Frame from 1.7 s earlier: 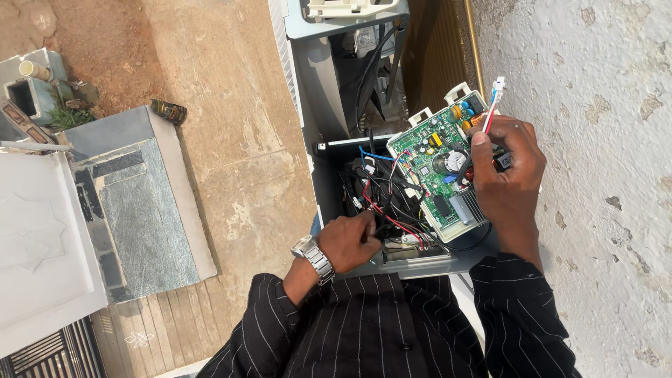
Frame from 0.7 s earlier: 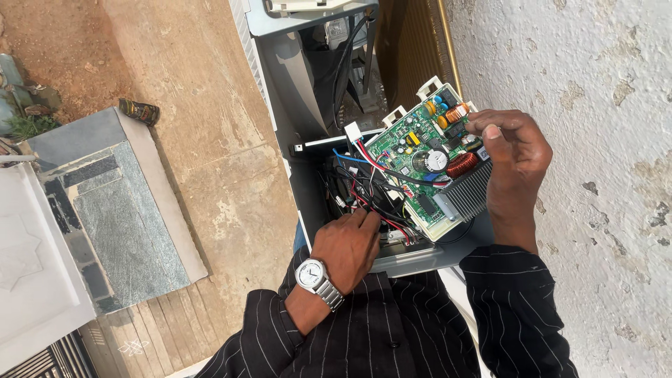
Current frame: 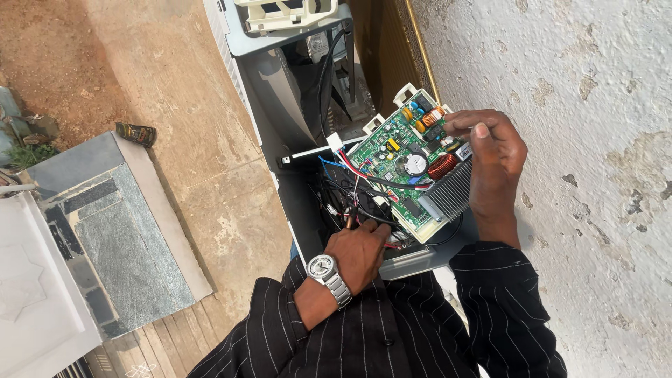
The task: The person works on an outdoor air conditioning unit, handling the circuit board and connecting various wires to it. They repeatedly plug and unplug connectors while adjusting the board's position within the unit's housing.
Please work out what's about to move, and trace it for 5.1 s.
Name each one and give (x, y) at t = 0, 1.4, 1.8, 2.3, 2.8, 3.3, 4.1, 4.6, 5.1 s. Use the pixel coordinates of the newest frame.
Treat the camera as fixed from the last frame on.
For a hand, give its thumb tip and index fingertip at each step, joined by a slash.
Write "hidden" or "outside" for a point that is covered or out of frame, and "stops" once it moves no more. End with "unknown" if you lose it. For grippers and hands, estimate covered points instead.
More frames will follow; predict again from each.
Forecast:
green circuit board in white tray: (418, 166) (433, 145) (429, 142) (424, 144) (417, 151) (414, 135) (425, 131) (427, 150) (424, 149)
red and black wire with white connector: (393, 242) (385, 226) (409, 249) (401, 224) (409, 245) (404, 244) (410, 181) (412, 190) (407, 181)
bundle of thin black wires with small connectors: (352, 202) (366, 201) (366, 201) (354, 197) stops
left hand: (379, 253)/(383, 238) (357, 236)/(367, 217) (386, 253)/(396, 242) (409, 262)/(417, 251) (391, 253)/(407, 235) (418, 288)/(419, 276) (428, 220)/(429, 211) (418, 240)/(425, 223) (408, 229)/(417, 214)
right hand: (480, 126)/(461, 125) (585, 191)/(549, 133) (576, 174)/(532, 133) (551, 143)/(514, 124) (524, 126)/(490, 114) (483, 121)/(458, 113) (456, 167)/(451, 160) (432, 243)/(426, 179) (431, 226)/(424, 185)

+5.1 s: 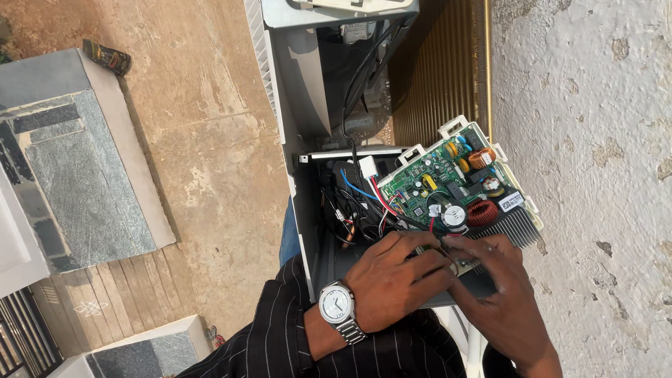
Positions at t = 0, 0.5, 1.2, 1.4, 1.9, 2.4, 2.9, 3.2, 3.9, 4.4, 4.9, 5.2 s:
green circuit board in white tray: (458, 197) (457, 201) (459, 206) (457, 207) (459, 208) (461, 206) (462, 202) (462, 200) (462, 207) (463, 212) stops
red and black wire with white connector: (433, 229) (465, 263) (463, 281) (463, 286) (469, 285) (472, 281) (473, 278) (474, 278) (474, 279) (484, 246) (473, 274) (476, 269)
bundle of thin black wires with small connectors: (355, 215) (360, 224) (361, 231) (362, 233) (361, 223) (366, 214) (367, 211) (371, 215) (368, 214) (370, 219) (373, 233) (373, 227)
left hand: (429, 288)/(443, 276) (363, 285)/(367, 276) (360, 307)/(367, 302) (363, 306)/(368, 296) (375, 295)/(354, 253) (367, 278)/(369, 247) (381, 260)/(391, 233) (362, 254)/(375, 225) (361, 244)/(360, 240) (358, 258)/(360, 252) (348, 299)/(341, 286) (491, 333)/(489, 289)
right hand: (448, 281)/(451, 238) (456, 283)/(459, 246) (468, 262)/(468, 248) (468, 260)/(467, 247) (472, 251)/(473, 239) (473, 246)/(475, 240) (474, 244)/(476, 237) (477, 245)/(481, 240) (474, 247)/(475, 235) (471, 254)/(467, 240) (471, 259)/(462, 244) (470, 247)/(460, 233)

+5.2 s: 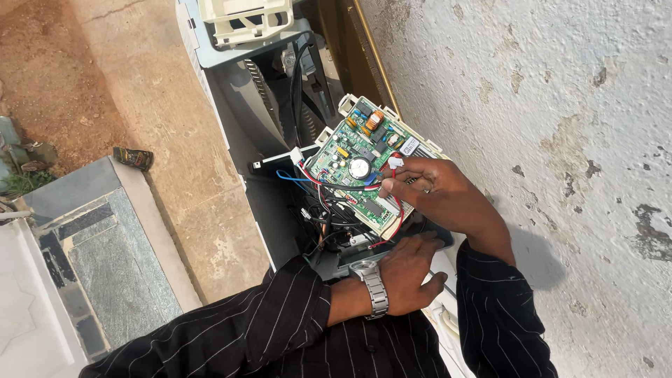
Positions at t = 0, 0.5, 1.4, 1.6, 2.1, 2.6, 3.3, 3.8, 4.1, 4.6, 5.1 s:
green circuit board in white tray: (374, 166) (375, 161) (374, 162) (373, 161) (372, 158) (376, 156) (379, 157) (376, 152) (375, 152) (377, 154) (373, 147)
red and black wire with white connector: (401, 212) (402, 204) (399, 206) (399, 205) (397, 196) (398, 197) (396, 205) (398, 210) (396, 212) (399, 212) (377, 191)
bundle of thin black wires with small connectors: (331, 218) (331, 218) (331, 218) (331, 218) (331, 218) (331, 218) (331, 218) (349, 211) (354, 213) (361, 211) (365, 208)
left hand: (448, 283)/(442, 243) (443, 235)/(430, 218) (431, 262)/(426, 239) (434, 268)/(429, 244) (435, 270)/(433, 247) (450, 279)/(451, 256) (431, 271)/(439, 252) (331, 196)/(317, 177) (323, 200)/(315, 183) (331, 191)/(330, 176) (340, 200)/(335, 191)
right hand: (385, 189)/(382, 184) (391, 180)/(386, 177) (386, 175)/(387, 171) (389, 173)/(389, 169) (394, 169)/(392, 164) (398, 173)/(398, 169) (401, 183)/(401, 173) (393, 192)/(395, 184) (392, 193)/(394, 185) (394, 192)/(399, 183) (363, 199)/(378, 187)

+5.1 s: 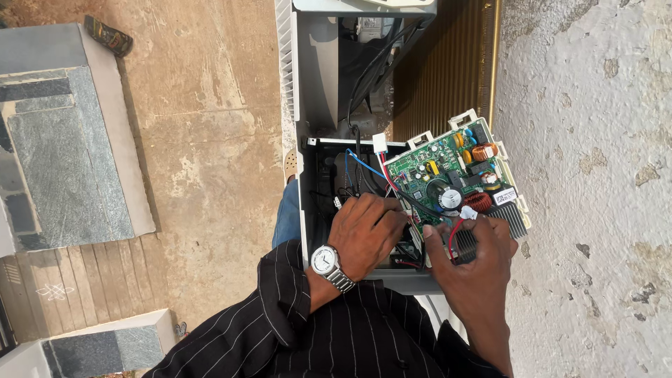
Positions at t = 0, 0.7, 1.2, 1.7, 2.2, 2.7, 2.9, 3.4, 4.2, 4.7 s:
red and black wire with white connector: (452, 239) (426, 211) stops
bundle of thin black wires with small connectors: (399, 223) (403, 219) (407, 224) (403, 226) (384, 228) (374, 226) (375, 229) (371, 228) stops
left hand: (401, 226)/(401, 218) (403, 224)/(401, 209) (398, 225)/(405, 212) (402, 216)/(408, 203) (390, 218)/(403, 207) (381, 215)/(399, 206) (379, 213)/(395, 205) stops
right hand: (427, 235)/(447, 231) (411, 232)/(434, 221) (421, 221)/(441, 222) (427, 216)/(444, 220) (417, 222)/(434, 225) (412, 224)/(430, 225) (412, 223)/(430, 223) (411, 222)/(429, 224) (406, 221)/(426, 221) (403, 222)/(424, 222)

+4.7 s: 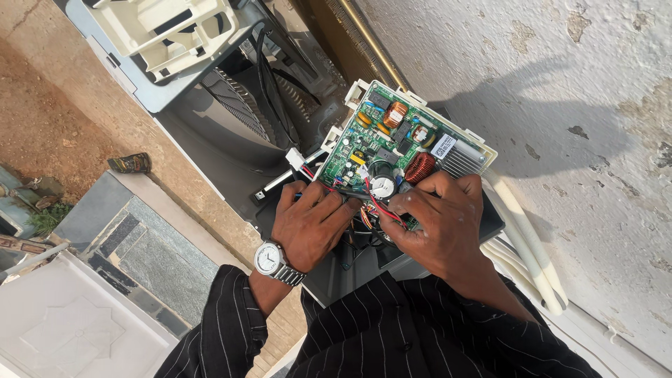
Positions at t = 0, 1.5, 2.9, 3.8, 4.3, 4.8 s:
green circuit board in white tray: (401, 155) (405, 151) (406, 157) (410, 167) (352, 188) (354, 202)
red and black wire with white connector: (374, 202) (374, 202) (431, 223) (452, 254) (434, 262) (400, 251)
bundle of thin black wires with small connectors: (362, 229) (360, 213) (365, 219) (371, 276) stops
left hand: (349, 216)/(357, 197) (368, 198)/(364, 199) (365, 204)/(363, 198) (386, 215)/(381, 203) (337, 232)/(324, 216) (351, 241)/(343, 222)
right hand: (379, 211)/(393, 202) (387, 208)/(400, 201) (425, 231)/(426, 221) (461, 230)/(464, 207) (431, 226)/(433, 209) (380, 219)/(384, 206)

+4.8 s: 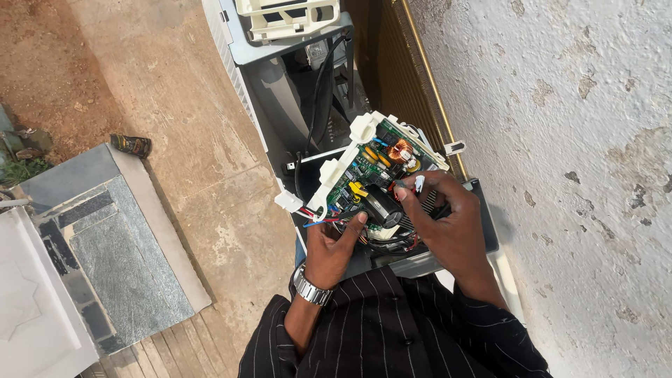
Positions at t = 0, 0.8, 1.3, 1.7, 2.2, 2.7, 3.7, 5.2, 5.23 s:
green circuit board in white tray: (378, 181) (379, 190) (384, 194) (388, 195) stops
red and black wire with white connector: (416, 215) (410, 231) (414, 233) (416, 236) (408, 238) (398, 245) (404, 244) stops
left hand: (363, 217)/(358, 203) (364, 220)/(356, 205) (369, 221)/(361, 203) (370, 221)/(361, 205) (368, 221)/(362, 206) (369, 224)/(365, 217) (369, 223)/(364, 213) (369, 225)/(367, 226) (369, 225)/(366, 226)

